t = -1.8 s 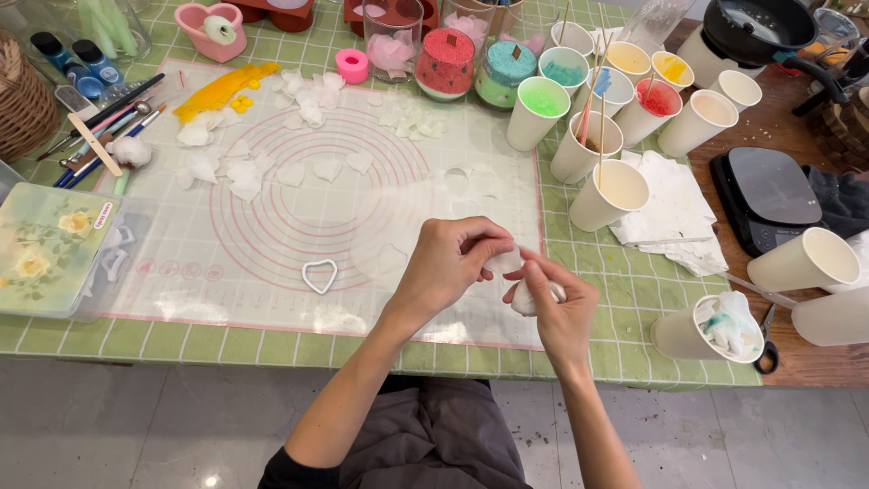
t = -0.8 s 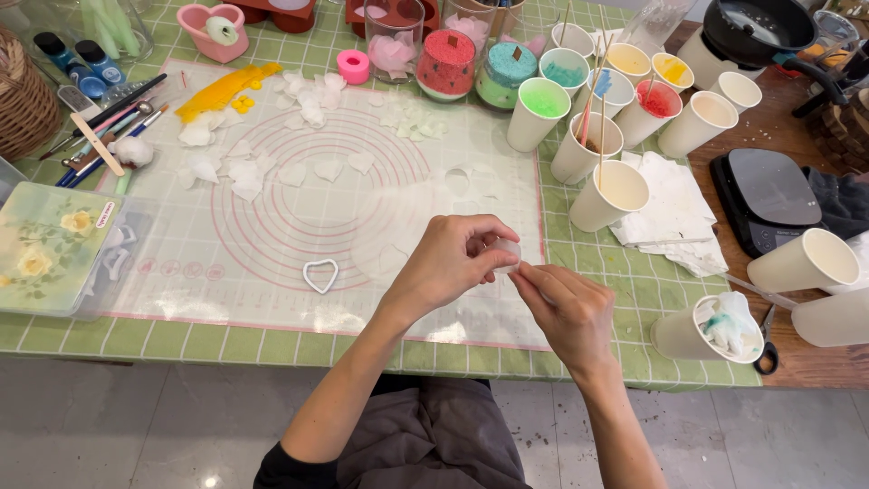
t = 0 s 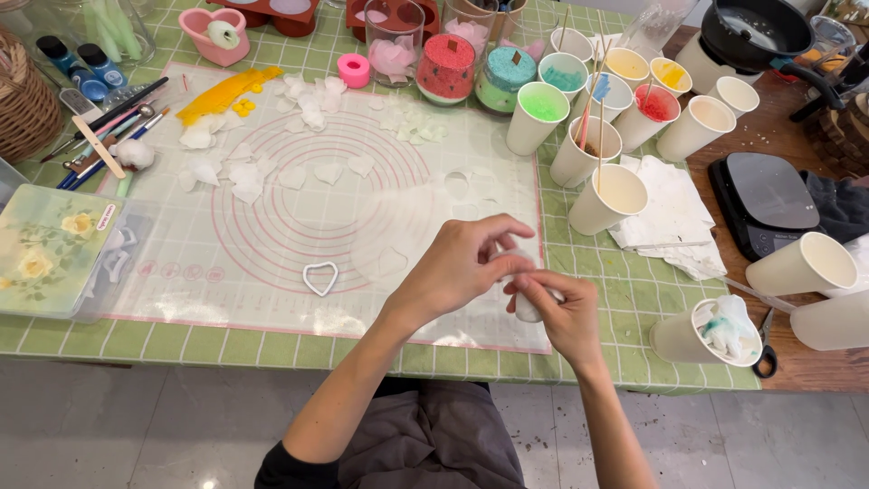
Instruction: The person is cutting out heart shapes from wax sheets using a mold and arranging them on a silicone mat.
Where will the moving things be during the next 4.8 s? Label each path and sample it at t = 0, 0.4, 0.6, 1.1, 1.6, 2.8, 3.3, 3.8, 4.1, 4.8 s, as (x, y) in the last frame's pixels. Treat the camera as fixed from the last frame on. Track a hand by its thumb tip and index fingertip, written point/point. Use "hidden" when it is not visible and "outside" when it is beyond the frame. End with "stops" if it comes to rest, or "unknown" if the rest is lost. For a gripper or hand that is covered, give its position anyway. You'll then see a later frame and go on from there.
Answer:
translucent wax heart: (516, 259) (533, 250) (532, 256) (529, 259) (524, 258) (515, 260) (486, 283) (310, 209) (300, 215) (298, 210)
white silicone petal mold half: (546, 297) (542, 289) (545, 290) (545, 293) (548, 293) (542, 295) (519, 306) (535, 302) (541, 303) (555, 309)
white silicone petal mold half: (528, 307) (522, 296) (525, 296) (523, 299) (531, 296) (523, 304) (505, 317) (522, 315) (523, 314) (536, 321)
left hand: (525, 265)/(529, 238) (522, 258)/(511, 255) (516, 261)/(511, 260) (517, 259)/(518, 254) (518, 261)/(519, 252) (510, 272)/(518, 237) (486, 281)/(489, 275) (311, 202)/(310, 194) (300, 207)/(299, 203) (266, 203)/(273, 195)
right hand: (520, 281)/(510, 284) (527, 267)/(513, 269) (529, 267)/(518, 266) (519, 273)/(515, 261) (533, 263)/(534, 247) (516, 277)/(510, 275) (489, 299)/(486, 293) (504, 295)/(500, 276) (511, 290)/(507, 274) (527, 295)/(521, 280)

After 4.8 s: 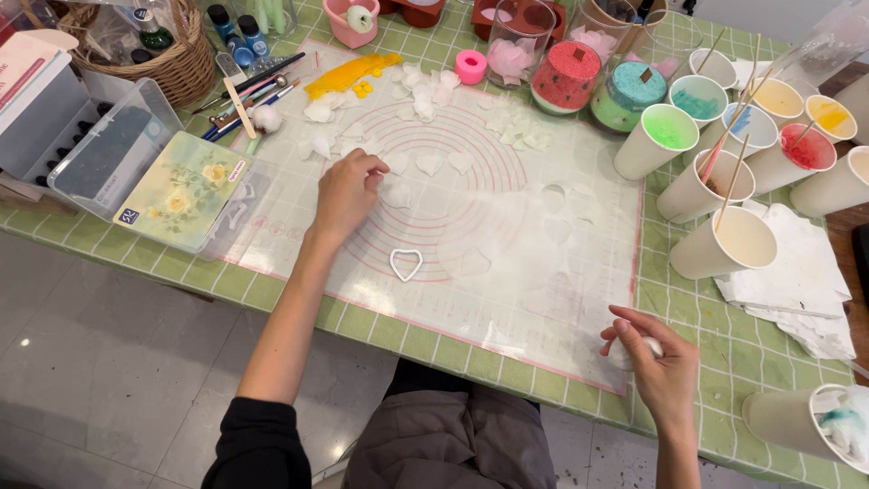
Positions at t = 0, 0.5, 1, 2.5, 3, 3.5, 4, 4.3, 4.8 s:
white heart-shaped cutter: (406, 264) (406, 264) (405, 260) (529, 279) stops
white silicone petal mold half: (648, 348) (648, 347) (683, 339) hidden hidden hidden hidden hidden hidden
white silicone petal mold half: (622, 355) (622, 353) (664, 343) hidden hidden hidden hidden hidden hidden
left hand: (376, 180)/(384, 174) (391, 182)/(385, 180) (409, 283)/(415, 244) (532, 296)/(548, 262) (534, 298)/(549, 262) (529, 289)/(536, 262) (526, 287)/(522, 266) (518, 279)/(504, 278) (524, 279)/(512, 277)
right hand: (618, 325)/(614, 308) (619, 325)/(614, 309) (683, 303)/(663, 302) (545, 300)/(555, 273) (543, 297)/(553, 270) (540, 295)/(552, 274) (535, 293)/(546, 277) (535, 289)/(544, 278) (532, 287)/(546, 286)

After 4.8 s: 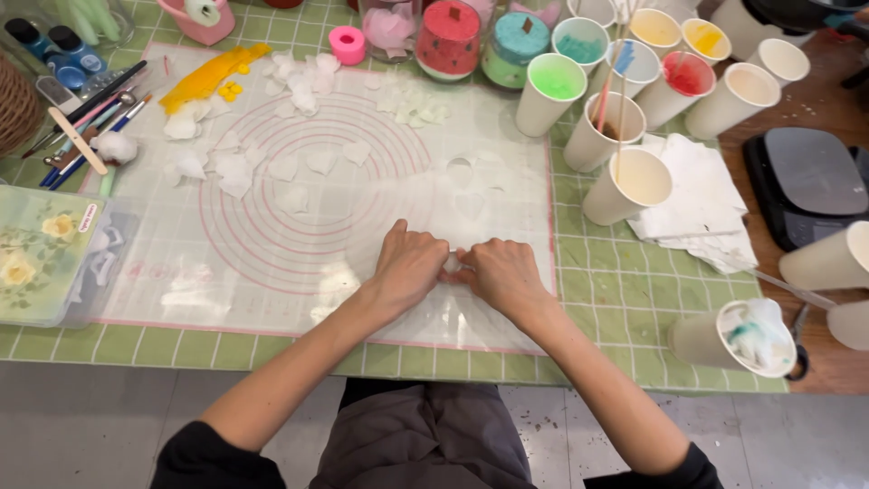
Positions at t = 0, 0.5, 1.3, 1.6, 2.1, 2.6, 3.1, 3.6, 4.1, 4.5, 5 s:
white heart-shaped cutter: (452, 261) (454, 261) (457, 262) (445, 257) (449, 261) (470, 273) (475, 282) (469, 284) (453, 284) (341, 255) (289, 268)
translucent wax heart: hidden hidden hidden (447, 258) (452, 260) (473, 273) (470, 280) (465, 283) (457, 281) (460, 286) (462, 288)
white silicone petal mold half: hidden hidden hidden hidden (517, 302) (512, 303) (502, 308) stops
white silicone petal mold half: hidden hidden hidden hidden (507, 311) (496, 317) (497, 321) (495, 322) (493, 326) stops
left hand: (442, 269)/(428, 270) (441, 282)/(446, 274) (454, 287)/(462, 244) (436, 271)/(455, 239) (430, 277)/(446, 241) (455, 293)/(475, 265) (459, 306)/(480, 274) (457, 306)/(465, 295) (446, 302)/(445, 255) (353, 276)/(335, 238) (456, 294)/(450, 270)
right hand: (451, 274)/(467, 269) (468, 325)/(475, 294) (466, 336)/(472, 305) (468, 337)/(475, 303) (479, 297)/(477, 252) (487, 278)/(479, 249) (501, 273)/(484, 248) (493, 273)/(473, 256) (475, 292)/(468, 257) (474, 292)/(464, 281) (479, 287)/(466, 290)

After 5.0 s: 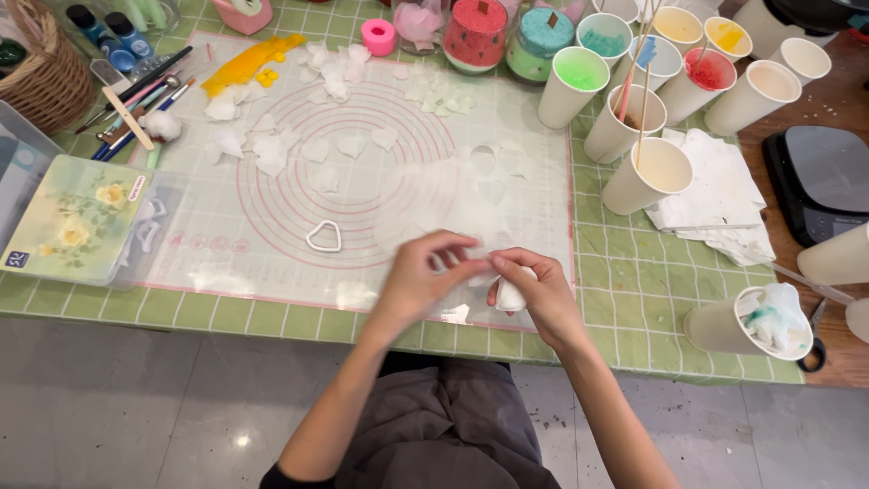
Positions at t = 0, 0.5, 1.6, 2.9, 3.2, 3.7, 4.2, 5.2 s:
translucent wax heart: (485, 261) (473, 252) (567, 260) hidden hidden hidden hidden hidden
white silicone petal mold half: (516, 285) (553, 288) (578, 259) (568, 259) (635, 262) (657, 270) (568, 258) (621, 327)
white silicone petal mold half: (508, 296) (536, 291) (564, 270) (531, 267) (570, 290) (573, 277) (532, 242) (601, 295)
left hand: (480, 264)/(474, 243) (481, 244)/(482, 242) (551, 248)/(550, 244) (559, 252)/(551, 232) (564, 270)/(563, 241) (564, 296)/(569, 262) (524, 253)/(534, 219) (592, 297)/(601, 272)
right hand: (500, 261)/(487, 265) (542, 290)/(526, 265) (611, 248)/(584, 221) (582, 258)/(576, 232) (632, 260)/(642, 230) (689, 269)/(674, 242) (599, 256)/(580, 228) (635, 300)/(606, 280)

